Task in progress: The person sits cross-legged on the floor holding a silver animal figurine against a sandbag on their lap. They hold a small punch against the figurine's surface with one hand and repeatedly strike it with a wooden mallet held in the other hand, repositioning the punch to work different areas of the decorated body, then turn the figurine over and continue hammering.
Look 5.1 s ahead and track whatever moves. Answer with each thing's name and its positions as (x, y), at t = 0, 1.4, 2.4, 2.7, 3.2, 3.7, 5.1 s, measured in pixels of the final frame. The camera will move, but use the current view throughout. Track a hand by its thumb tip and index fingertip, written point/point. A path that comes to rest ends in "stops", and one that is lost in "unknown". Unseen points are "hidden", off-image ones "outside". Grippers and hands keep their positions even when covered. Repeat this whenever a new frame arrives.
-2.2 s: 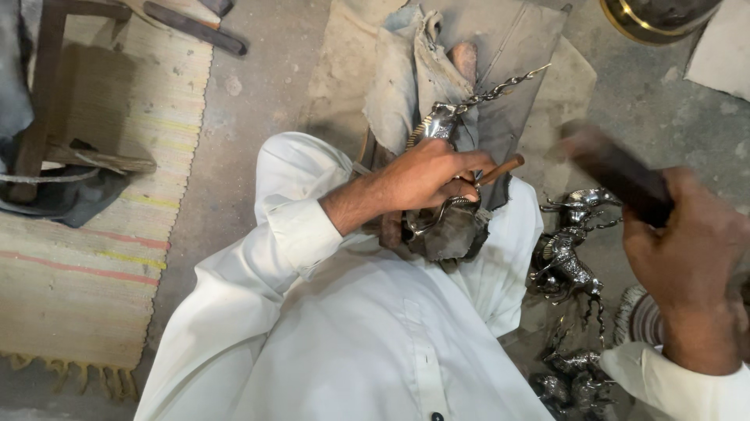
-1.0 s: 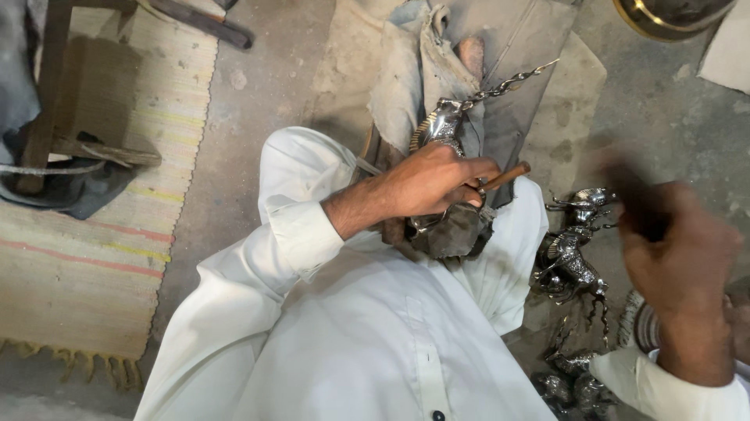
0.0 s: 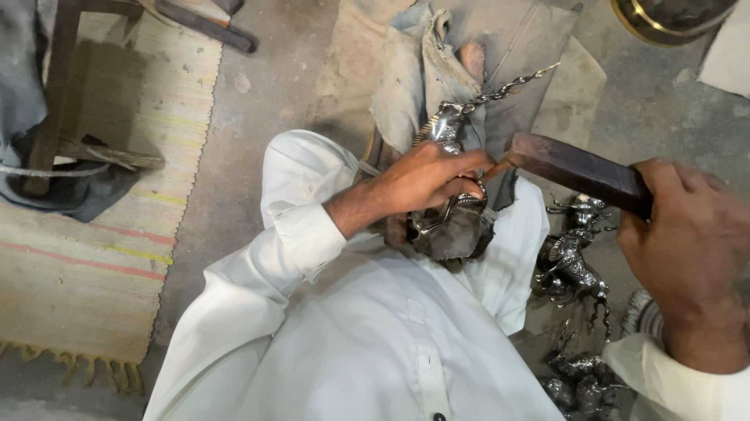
dark wooden mallet: (588, 174) (602, 137) (598, 158) (584, 171) (600, 172) (588, 178) (586, 173)
small metal punch: (493, 171) (491, 152) (488, 166) (486, 169) (491, 171) (490, 172) (485, 164)
left hand: (481, 192)/(486, 169) (477, 179)/(486, 158) (471, 182)/(477, 165) (458, 184)/(481, 167) (470, 183)/(480, 168) (473, 189)/(480, 169) (465, 173)/(476, 161)
right hand: (635, 199)/(645, 186) (645, 166)/(652, 135) (651, 179)/(651, 150) (640, 196)/(647, 156) (646, 198)/(654, 174) (648, 207)/(657, 183) (648, 194)/(651, 178)

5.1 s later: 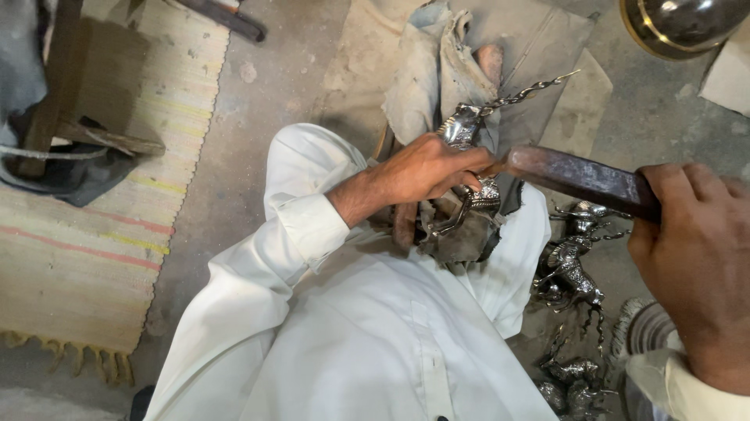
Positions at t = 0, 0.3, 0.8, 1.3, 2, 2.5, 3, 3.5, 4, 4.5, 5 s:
dark wooden mallet: (592, 182) (631, 172) (650, 153) (594, 167) (601, 173) (632, 151) (610, 162) (616, 174) (617, 178) (627, 176) (648, 168)
small metal punch: (492, 168) (494, 167) (492, 163) (492, 161) (475, 119) (504, 154) (508, 163) (512, 168) (510, 167) stops
left hand: (471, 176)/(484, 165) (470, 173)/(485, 164) (460, 176)/(487, 160) (461, 172)/(482, 163) (477, 156)/(476, 131) (493, 180)/(495, 160) (493, 188)/(496, 165) (493, 190)/(507, 161) (488, 186)/(503, 161) (485, 183)/(502, 160) (485, 179)/(498, 156)
right hand: (652, 206)/(657, 190) (646, 198)/(668, 181) (647, 198)/(657, 182) (637, 200)/(649, 166) (615, 212)/(636, 188) (627, 181)/(657, 155) (654, 192)/(667, 170) (658, 202)/(673, 191) (653, 203)/(671, 190) (645, 203)/(670, 187) (643, 199)/(673, 190)

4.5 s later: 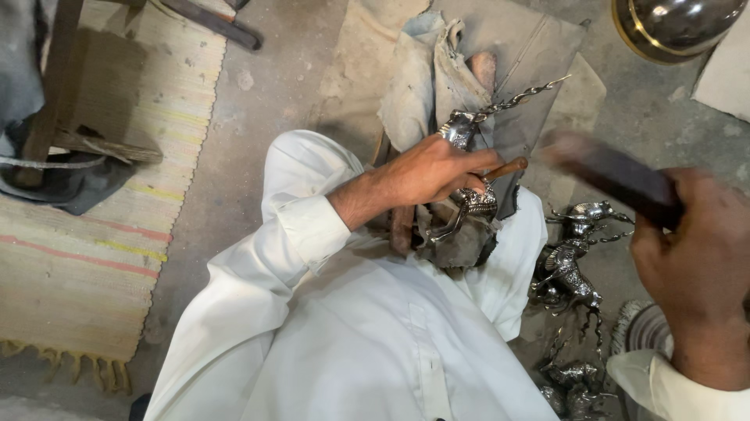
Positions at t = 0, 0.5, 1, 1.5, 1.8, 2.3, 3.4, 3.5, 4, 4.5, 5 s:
dark wooden mallet: (621, 179) (642, 171) (652, 165) (648, 168) (592, 184) (543, 232) (577, 156) (636, 138) (626, 140) (626, 142) (590, 166)
small metal punch: (504, 171) (502, 167) (500, 164) (498, 166) (496, 170) (418, 115) (482, 154) (483, 152) (484, 154) (488, 151) (491, 158)
left hand: (481, 187)/(498, 164) (481, 183)/(494, 161) (481, 181)/(493, 159) (472, 179)/(493, 159) (466, 173)/(489, 163) (426, 148)/(428, 117) (459, 166)/(476, 154) (455, 163)/(485, 146) (459, 165)/(477, 155) (459, 164)/(477, 146) (458, 163)/(490, 149)
right hand: (640, 206)/(664, 189) (637, 202)/(667, 193) (636, 197)/(667, 190) (637, 200)/(658, 192) (628, 207)/(647, 193) (509, 249)/(522, 238) (629, 185)/(636, 147) (626, 168)/(641, 144) (628, 180)/(642, 162) (625, 181)/(648, 165) (637, 190)/(648, 177)

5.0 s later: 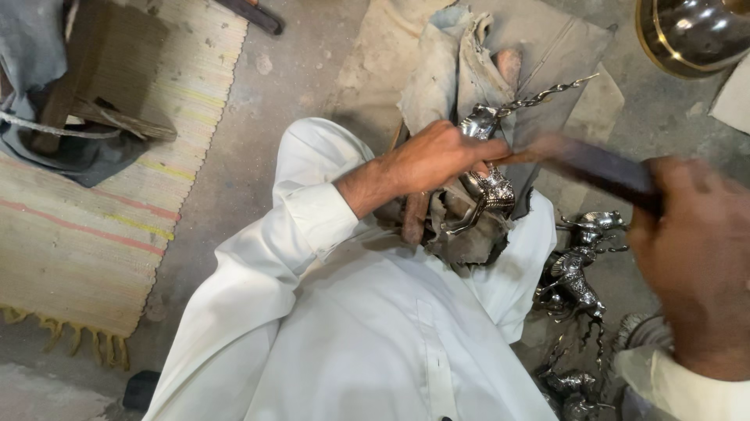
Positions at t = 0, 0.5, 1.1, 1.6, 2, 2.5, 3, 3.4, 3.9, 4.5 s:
dark wooden mallet: (606, 173) (594, 183) (600, 192) (605, 181) (589, 157) (581, 132) (570, 118) (570, 120) (560, 119) (574, 108)
small metal punch: (506, 159) (510, 166) (511, 169) (505, 156) (498, 145) (489, 137) (482, 134) (478, 134) stops
left hand: (472, 162)/(506, 150) (475, 164)/(502, 153) (468, 164)/(496, 158) (464, 167)/(491, 150) (480, 163)/(479, 145) (477, 160)/(481, 139) (472, 158)/(480, 135) (468, 160)/(477, 136) (466, 163)/(471, 140) (465, 162)/(474, 134)
right hand: (652, 200)/(665, 187) (643, 219)/(651, 202) (628, 221)/(644, 201) (630, 213)/(649, 197) (628, 187)/(642, 168) (628, 166)/(640, 125) (623, 150)/(636, 120) (623, 141)/(635, 106) (618, 147)/(625, 115) (616, 137)/(628, 114)

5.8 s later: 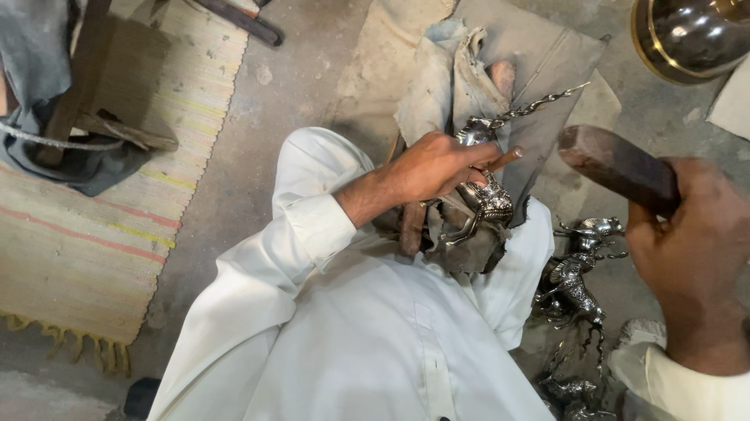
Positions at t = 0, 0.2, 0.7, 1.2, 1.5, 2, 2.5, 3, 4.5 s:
dark wooden mallet: (623, 171) (622, 173) (606, 188) (597, 183) (705, 171) (629, 173) (596, 200) (528, 262) (519, 233)
small metal punch: (500, 161) (504, 165) (510, 172) (506, 166) (508, 164) (505, 157) (479, 139) (376, 140) (411, 199)
silver horned antelope figurine: (483, 182) (483, 182) (482, 183) (480, 182) (482, 183) (483, 183) (481, 185) (474, 177) (449, 170)
left hand: (485, 179)/(489, 160) (485, 183)/(493, 163) (475, 178)/(496, 165) (481, 178)/(497, 161) (483, 176)/(504, 156) (475, 172)/(500, 152) (472, 164)/(490, 131) (390, 161)/(392, 143) (427, 227)/(422, 203)
right hand: (637, 200)/(650, 179) (642, 200)/(656, 189) (635, 221)/(654, 202) (630, 223)/(644, 203) (637, 199)/(666, 184) (627, 196)/(652, 188) (611, 229)/(620, 204) (501, 254)/(502, 256) (487, 234)/(495, 238)

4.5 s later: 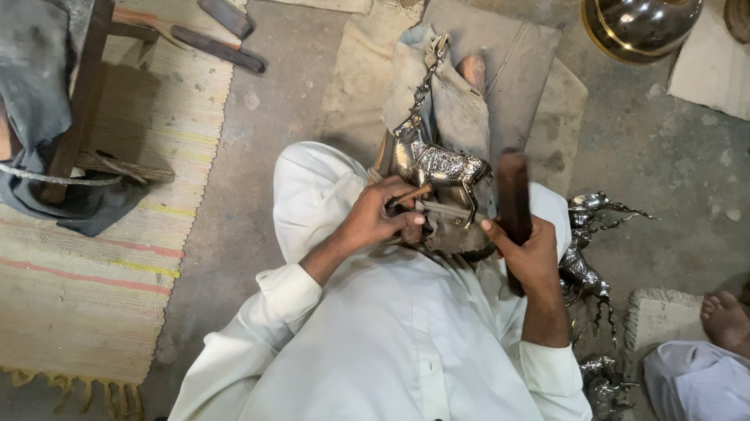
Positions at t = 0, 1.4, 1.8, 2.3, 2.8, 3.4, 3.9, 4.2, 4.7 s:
dark wooden mallet: (513, 216) (518, 219) (514, 207) (539, 228) (535, 229) (556, 194) (524, 114) (508, 116) (496, 113)
small metal punch: (407, 196) (396, 198) (379, 149) (363, 140) (378, 128) (418, 119) (428, 131) (426, 139) (420, 142)
left hand: (425, 221)/(418, 199) (412, 225)/(407, 204) (406, 180)/(385, 139) (370, 147)/(373, 137) (394, 147)/(388, 124) (421, 150)/(422, 125) (423, 156)/(424, 136) (405, 156)/(420, 140) (410, 156)/(419, 133)
right hand: (484, 222)/(492, 226) (479, 238)/(494, 227) (476, 224)/(495, 220) (519, 220)/(519, 225) (508, 213)/(513, 220) (542, 210)/(533, 192) (551, 139)/(543, 99) (552, 131)/(541, 92) (557, 129)/(550, 92)

